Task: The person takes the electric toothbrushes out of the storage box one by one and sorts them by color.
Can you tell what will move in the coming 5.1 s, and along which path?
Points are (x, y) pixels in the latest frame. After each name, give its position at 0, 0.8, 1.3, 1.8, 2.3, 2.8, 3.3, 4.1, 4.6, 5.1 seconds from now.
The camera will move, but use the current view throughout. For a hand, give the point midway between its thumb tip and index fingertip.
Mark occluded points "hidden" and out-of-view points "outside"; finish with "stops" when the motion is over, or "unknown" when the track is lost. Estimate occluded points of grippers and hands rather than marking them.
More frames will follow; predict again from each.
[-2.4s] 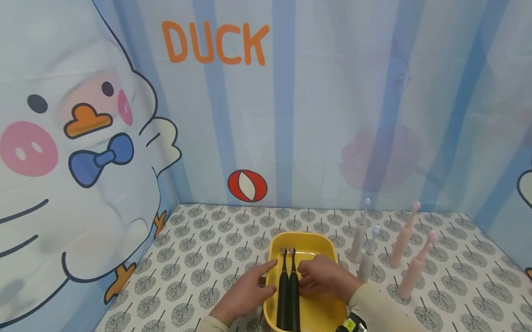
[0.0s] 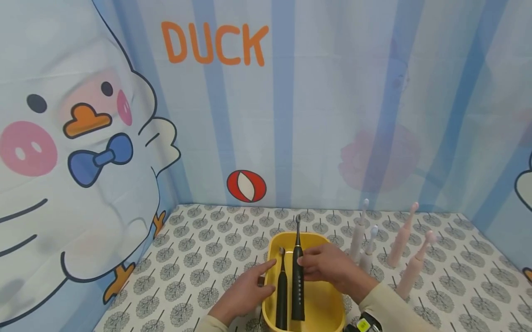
black electric toothbrush: (298, 278) (342, 279) (410, 285) (478, 275) (480, 253) (462, 248) (459, 254) stops
right hand: (294, 252) (338, 250) (400, 262) (463, 254) (479, 237) (466, 237) (459, 245) (477, 246) unknown

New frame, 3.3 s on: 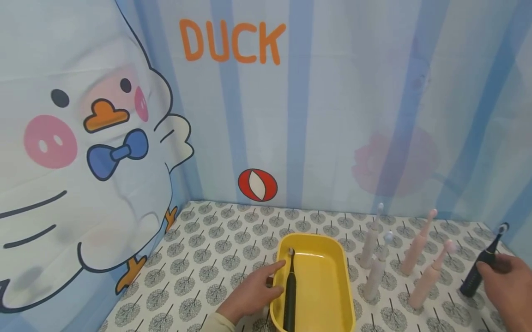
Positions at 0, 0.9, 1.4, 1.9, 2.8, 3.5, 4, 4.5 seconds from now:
right hand: (480, 255) (500, 257) unknown

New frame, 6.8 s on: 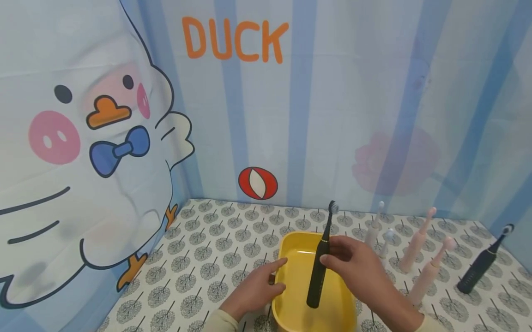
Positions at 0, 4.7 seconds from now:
black electric toothbrush: (319, 265) (504, 287)

